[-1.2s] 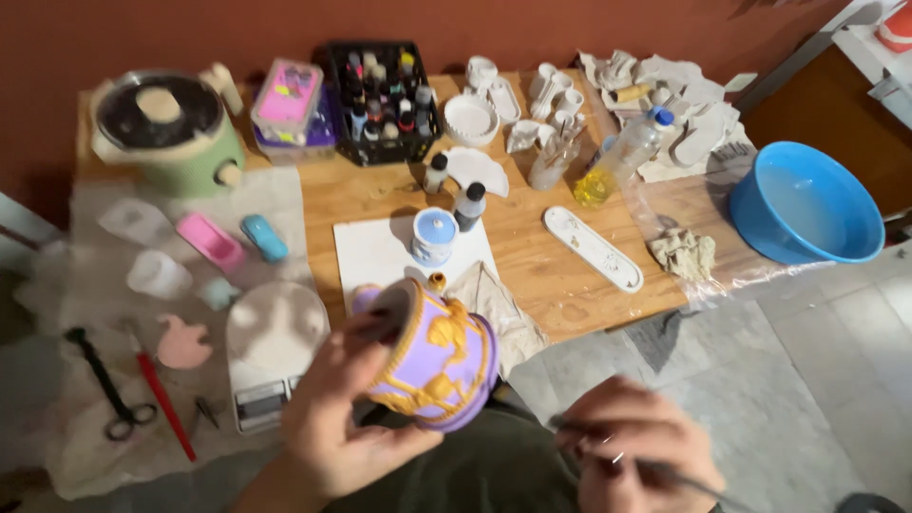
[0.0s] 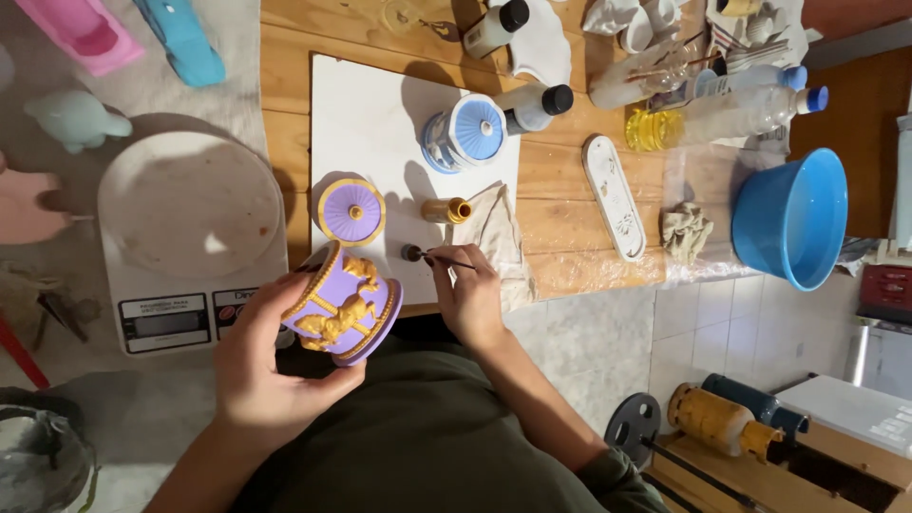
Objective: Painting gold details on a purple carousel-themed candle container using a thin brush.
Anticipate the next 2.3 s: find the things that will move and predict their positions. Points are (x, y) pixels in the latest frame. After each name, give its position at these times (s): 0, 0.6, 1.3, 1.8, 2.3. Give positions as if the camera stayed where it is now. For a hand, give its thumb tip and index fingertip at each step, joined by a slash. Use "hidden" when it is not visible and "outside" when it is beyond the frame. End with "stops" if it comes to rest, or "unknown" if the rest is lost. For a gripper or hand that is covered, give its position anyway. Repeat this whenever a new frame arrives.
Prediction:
purple and gold carousel candle container: (343, 306) (349, 309) (357, 310) (388, 343) (434, 413)
thin dark paintbrush: (446, 261) (460, 260) (470, 259) (582, 285) outside
left hand: (357, 353)/(305, 279) (363, 357)/(309, 282) (368, 358)/(319, 282) (382, 401)/(353, 306) (420, 463)/(399, 418)
right hand: (435, 262)/(433, 254) (442, 259)/(441, 252) (449, 260)/(446, 252) (571, 296)/(581, 284) outside/(594, 508)

